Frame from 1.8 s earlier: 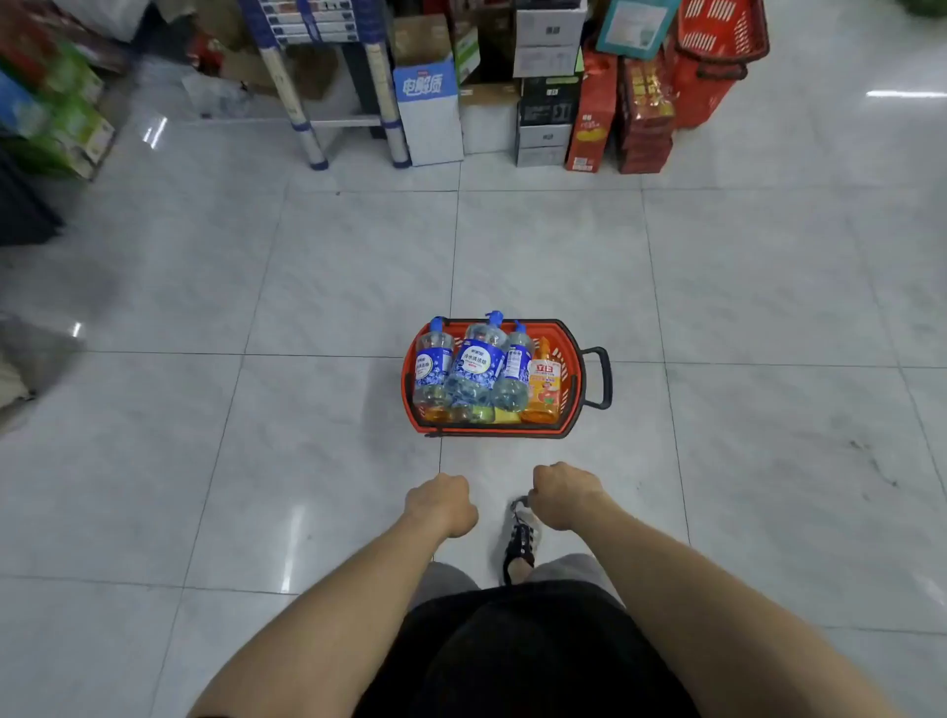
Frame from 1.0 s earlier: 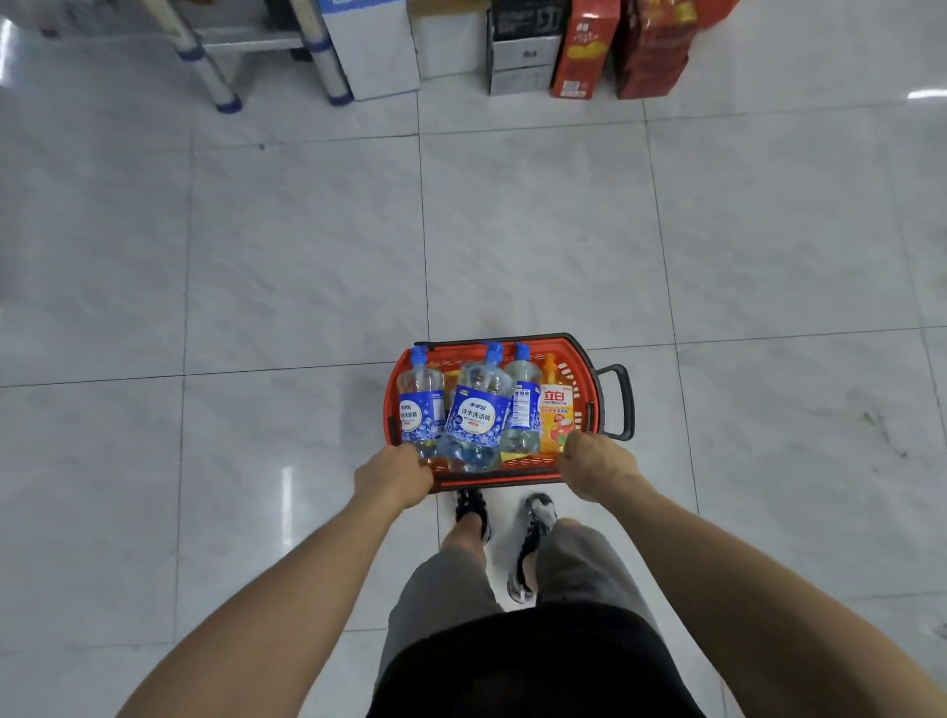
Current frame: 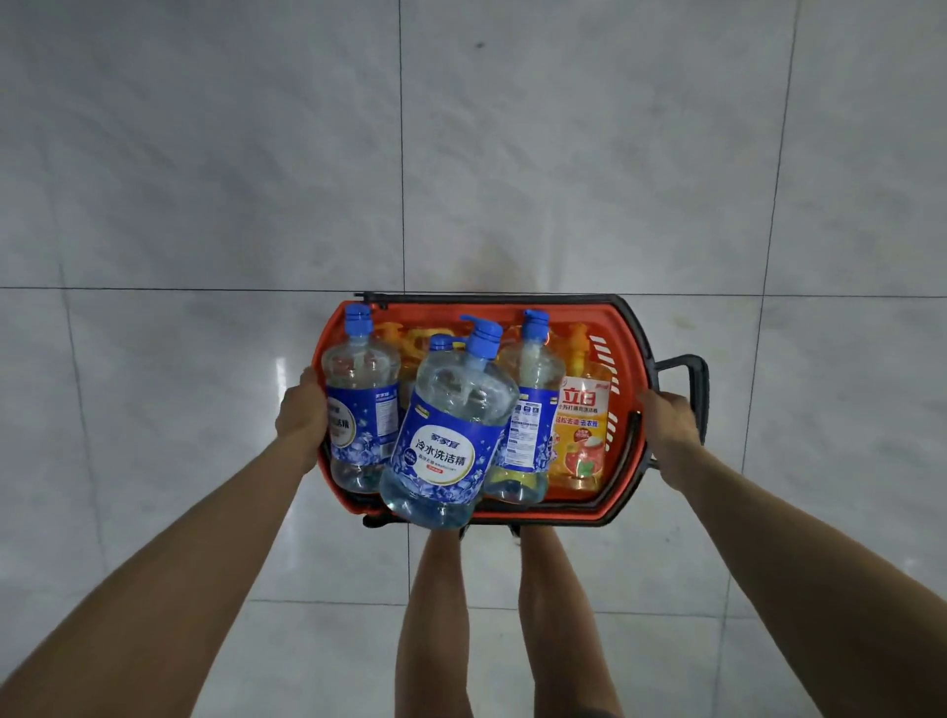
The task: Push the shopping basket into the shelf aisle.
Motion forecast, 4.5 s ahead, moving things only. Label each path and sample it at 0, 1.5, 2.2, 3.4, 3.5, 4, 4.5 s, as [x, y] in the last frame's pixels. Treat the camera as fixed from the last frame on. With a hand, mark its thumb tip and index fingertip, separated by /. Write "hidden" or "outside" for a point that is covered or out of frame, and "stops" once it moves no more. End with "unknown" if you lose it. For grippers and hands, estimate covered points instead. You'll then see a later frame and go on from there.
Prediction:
red shopping basket: [482, 409] [516, 578] [617, 649] outside outside outside outside
blue dish soap pump bottle: [448, 437] [470, 618] [560, 668] outside outside outside outside
blue dish soap pump bottle: [525, 419] [591, 594] [711, 675] outside outside outside outside
left hand: [309, 369]/[334, 392] [250, 490]/[268, 546] [354, 481]/[312, 519] outside/[836, 651] outside outside outside
right hand: [635, 388]/[631, 404] [738, 574]/[769, 591] [875, 700]/[886, 705] outside outside outside outside

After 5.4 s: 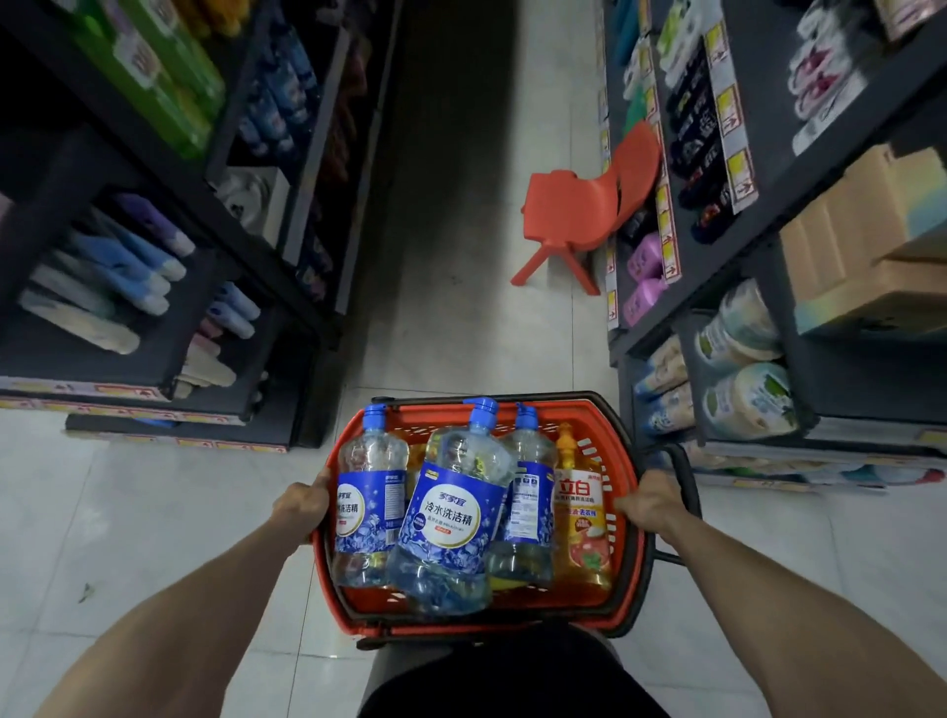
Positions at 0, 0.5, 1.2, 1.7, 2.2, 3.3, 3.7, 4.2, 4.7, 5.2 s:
red shopping basket: [481, 515] [455, 334] [473, 157] [476, 74] outside outside outside outside outside outside
blue dish soap pump bottle: [453, 514] [432, 326] [453, 148] [458, 66] outside outside outside outside outside outside
blue dish soap pump bottle: [525, 502] [495, 320] [507, 144] [509, 64] outside outside outside outside outside outside
left hand: [334, 465]/[330, 507] [327, 285]/[319, 323] [361, 128]/[368, 157] [378, 40]/[385, 75] outside outside outside outside outside outside
right hand: [614, 507]/[624, 503] [575, 332]/[587, 326] [579, 152]/[587, 148] [572, 75]/[584, 67] [563, 5]/[579, 7] outside outside outside outside outside

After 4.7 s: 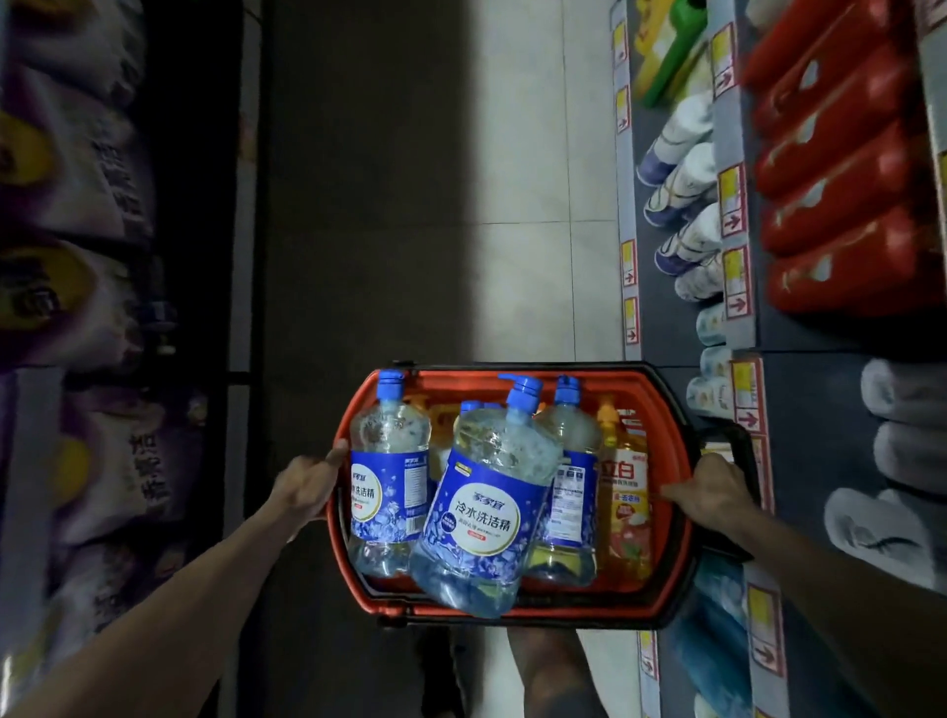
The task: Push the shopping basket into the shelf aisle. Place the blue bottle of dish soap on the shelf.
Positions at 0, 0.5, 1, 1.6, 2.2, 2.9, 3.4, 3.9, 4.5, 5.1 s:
red shopping basket: [512, 493] [512, 439] [509, 404] stops
blue dish soap pump bottle: [488, 508] [490, 445] [482, 415] [487, 409] [489, 400] [489, 400] [489, 400] [489, 400] [490, 399] [471, 427]
blue dish soap pump bottle: [565, 493] [558, 437] [547, 407] [548, 400] [542, 385] stops
left hand: [346, 440]/[353, 479] [373, 387]/[375, 419] unknown
right hand: [658, 493]/[678, 493] [640, 449]/[659, 448] [620, 406]/[639, 403] [624, 409]/[640, 409] [616, 422]/[632, 413] [526, 501]/[534, 468] [517, 451]/[526, 421] [507, 404]/[503, 410] [475, 406]/[512, 409] [453, 459]/[494, 420]

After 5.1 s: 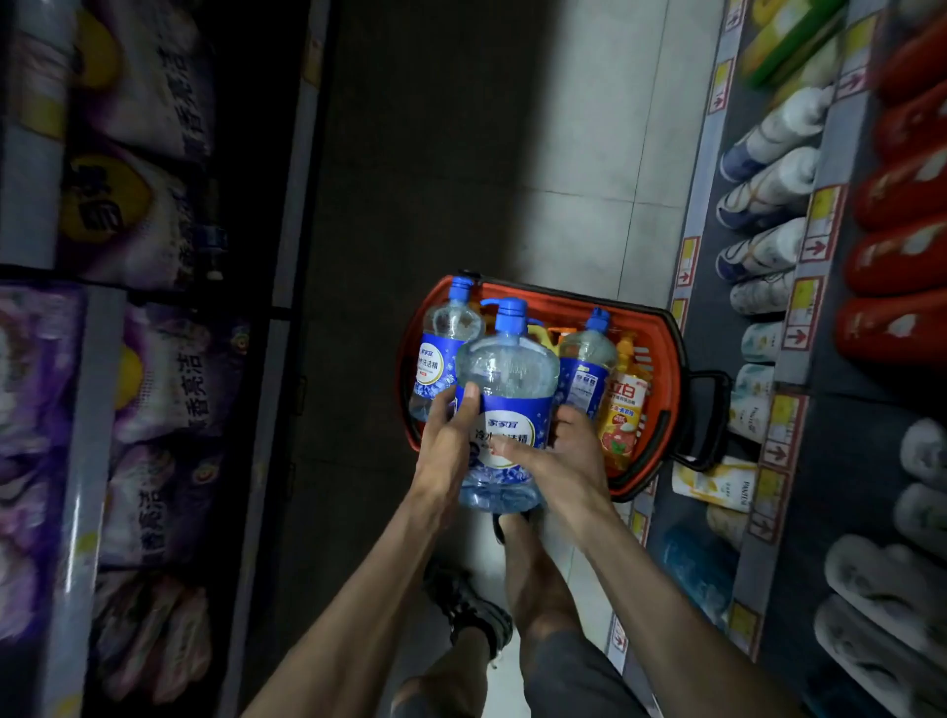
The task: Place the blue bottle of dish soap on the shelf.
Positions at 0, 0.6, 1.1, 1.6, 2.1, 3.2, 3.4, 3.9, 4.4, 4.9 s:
blue dish soap pump bottle: [506, 417] [192, 671] hidden hidden hidden hidden hidden hidden hidden hidden
left hand: [475, 382]/[470, 385] [7, 654]/[126, 557] unknown
right hand: [487, 448]/[529, 414] outside/[329, 486] unknown

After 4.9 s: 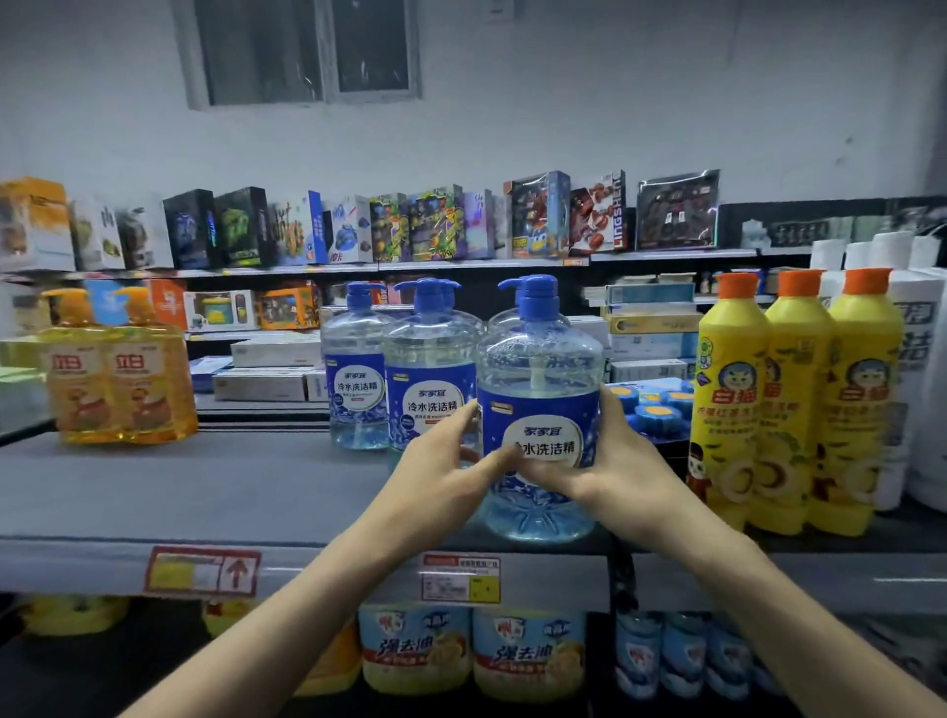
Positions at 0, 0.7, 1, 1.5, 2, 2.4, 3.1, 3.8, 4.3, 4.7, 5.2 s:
blue dish soap pump bottle: [539, 425] [535, 416] [533, 401] [527, 396] [526, 394] [525, 394] [525, 394] hidden hidden hidden hidden
left hand: [523, 443]/[526, 409] [521, 468]/[510, 430] [515, 453]/[491, 455] [504, 454]/[478, 459] [503, 463]/[478, 469] [496, 488]/[485, 475] [681, 567]/[658, 530] unknown
right hand: [508, 463]/[548, 386] [529, 477]/[567, 412] [527, 455]/[576, 410] [526, 445]/[580, 403] [524, 442]/[581, 389] [525, 458]/[569, 441] [739, 608]/[770, 572] unknown

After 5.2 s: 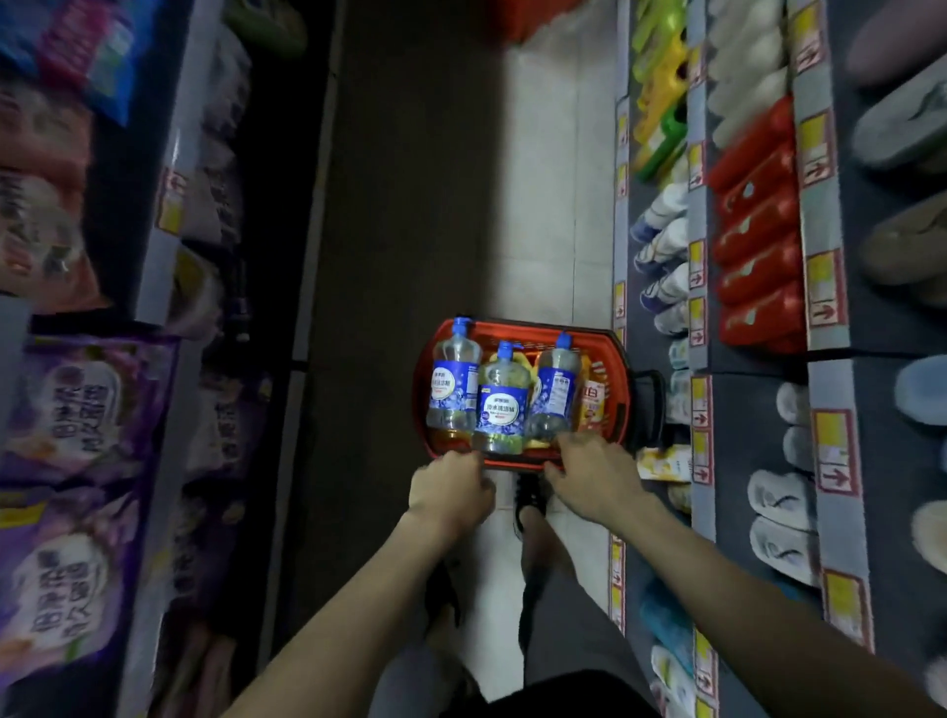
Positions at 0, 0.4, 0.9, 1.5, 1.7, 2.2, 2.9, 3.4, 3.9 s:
blue dish soap pump bottle: [553, 391] [553, 391] [556, 387] [557, 391] [565, 399] [596, 408] [564, 369] [362, 619] hidden
left hand: [488, 483]/[482, 468] [531, 411]/[522, 407] [538, 407]/[539, 414] [537, 412]/[530, 409] [543, 406]/[543, 413] [572, 368]/[597, 388] [539, 318]/[535, 329] [224, 623]/[279, 530] unknown
right hand: [548, 457]/[559, 445] [569, 404]/[580, 399] [546, 375]/[558, 382] [537, 385]/[562, 385] [552, 397]/[557, 394] [597, 399]/[585, 393] [552, 373]/[540, 339] outside/[301, 505] unknown

